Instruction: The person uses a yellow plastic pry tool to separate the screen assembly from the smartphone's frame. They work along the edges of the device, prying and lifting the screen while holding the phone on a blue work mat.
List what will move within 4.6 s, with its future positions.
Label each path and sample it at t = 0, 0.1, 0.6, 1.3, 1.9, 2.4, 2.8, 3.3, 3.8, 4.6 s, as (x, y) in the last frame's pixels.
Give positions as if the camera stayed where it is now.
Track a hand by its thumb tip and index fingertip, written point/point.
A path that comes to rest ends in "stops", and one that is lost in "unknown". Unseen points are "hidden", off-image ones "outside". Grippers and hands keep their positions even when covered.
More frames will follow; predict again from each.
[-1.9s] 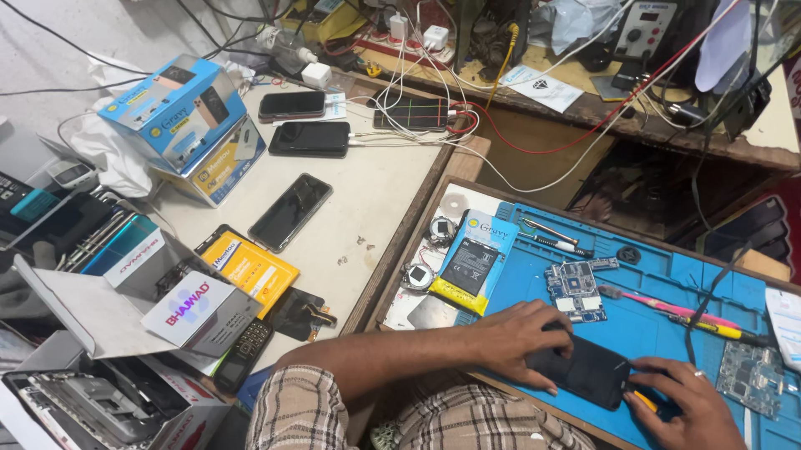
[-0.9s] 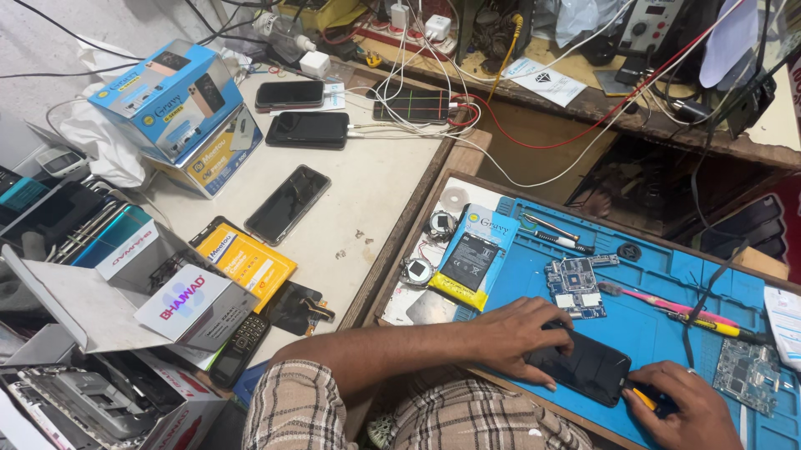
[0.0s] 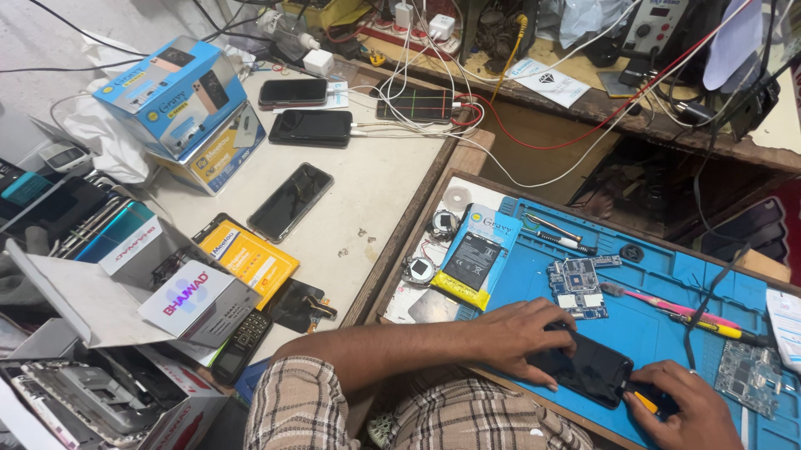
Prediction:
left hand: (550, 394)/(566, 354) (551, 393)/(568, 354) (549, 392)/(579, 347) (550, 391)/(577, 349) (552, 395)/(583, 350) (552, 394)/(577, 349) (553, 392)/(577, 347) (551, 393)/(576, 338) (544, 387)/(555, 326) (547, 383)/(567, 326)
right hand: (623, 398)/(635, 386) (625, 398)/(638, 386) (625, 401)/(632, 382) (622, 404)/(628, 387) (629, 409)/(634, 395) (627, 408)/(631, 393) (629, 408)/(633, 392) (625, 402)/(632, 386) (623, 406)/(630, 389) (639, 411)/(646, 396)

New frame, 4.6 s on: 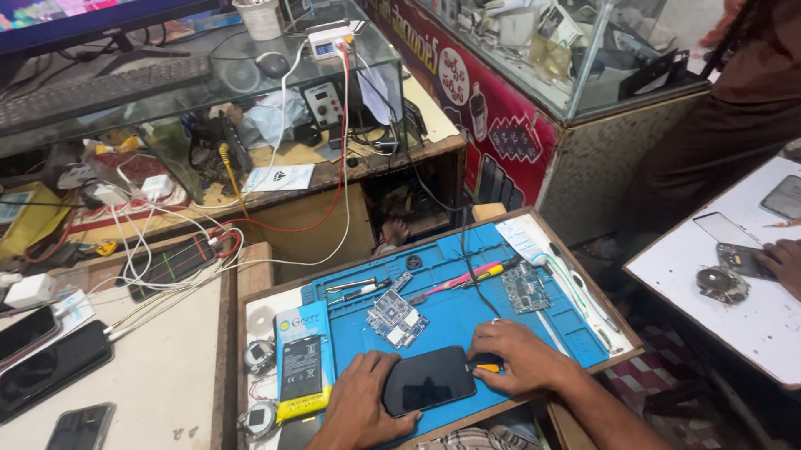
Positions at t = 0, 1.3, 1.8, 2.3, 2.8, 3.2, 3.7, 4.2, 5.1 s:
left hand: (414, 418)/(398, 359) (410, 420)/(389, 363) (387, 432)/(378, 365) (387, 433)/(379, 366) (388, 432)/(379, 364) (388, 432)/(380, 364) (387, 433)/(379, 364) (388, 433)/(379, 363) (389, 426)/(380, 361)

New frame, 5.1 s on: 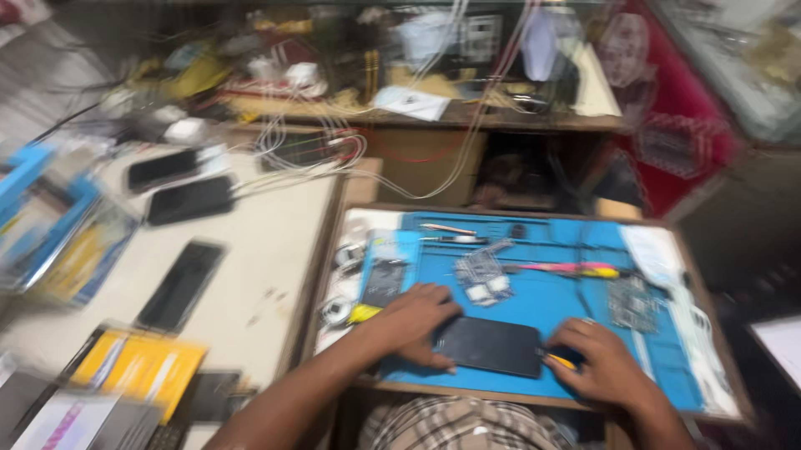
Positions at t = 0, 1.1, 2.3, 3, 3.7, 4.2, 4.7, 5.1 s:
left hand: (448, 372)/(457, 313) (443, 380)/(457, 316) (441, 383)/(453, 317) (452, 374)/(466, 314) (451, 371)/(467, 317) (471, 368)/(473, 309) (474, 372)/(472, 308) (477, 378)/(486, 313)
right hand: (549, 365)/(550, 349) (543, 370)/(544, 353) (543, 371)/(543, 353) (556, 366)/(556, 351) (555, 367)/(555, 351) (560, 363)/(560, 348) (534, 356)/(536, 339) (545, 360)/(547, 339)

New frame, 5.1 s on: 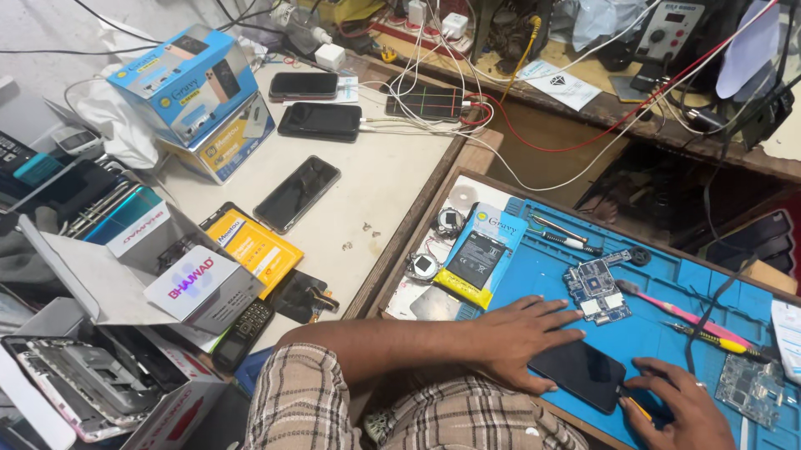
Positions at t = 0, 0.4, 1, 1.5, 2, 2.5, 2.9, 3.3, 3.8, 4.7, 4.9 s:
black smartphone: (574, 368) (571, 367) (574, 375) (574, 365) (586, 376) (596, 363) stops
yellow and black pry tool: (640, 409) (638, 407) (641, 422) (636, 407) (646, 427) (655, 408) (649, 403) stops
left hand: (546, 391)/(579, 333) (548, 392)/(578, 331) (546, 394)/(579, 337) (553, 397)/(571, 332) (563, 406)/(584, 342) (571, 393)/(595, 331) (558, 389)/(594, 334) (561, 387)/(592, 333) stops
right hand: (621, 405)/(632, 385) (628, 409)/(632, 391) (621, 412)/(630, 396) (625, 413)/(628, 391) (630, 428)/(641, 409) (635, 403)/(645, 390) (626, 402)/(640, 385) stops

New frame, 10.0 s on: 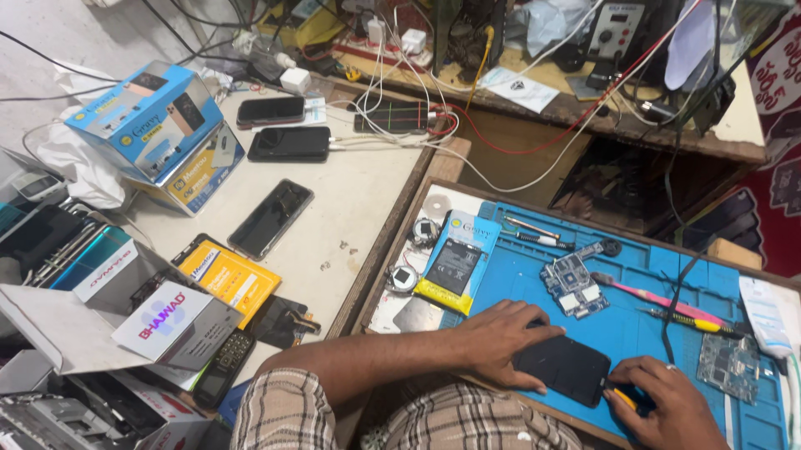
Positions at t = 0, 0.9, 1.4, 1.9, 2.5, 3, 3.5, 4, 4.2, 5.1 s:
left hand: (539, 397)/(561, 333) (540, 396)/(560, 331) (544, 396)/(569, 334) (547, 399)/(567, 336) (538, 390)/(560, 329) (540, 390)/(561, 328) (536, 392)/(559, 330) (537, 391)/(562, 333) (540, 394)/(563, 335) (529, 381)/(551, 323)
right hand: (603, 398)/(612, 382) (604, 397)/(612, 382) (613, 405)/(622, 389) (617, 411)/(624, 396) (605, 398)/(609, 380) (606, 396)/(612, 377) (600, 400)/(605, 382) (602, 405)/(602, 385) (603, 402)/(605, 383) (599, 386)/(604, 365)

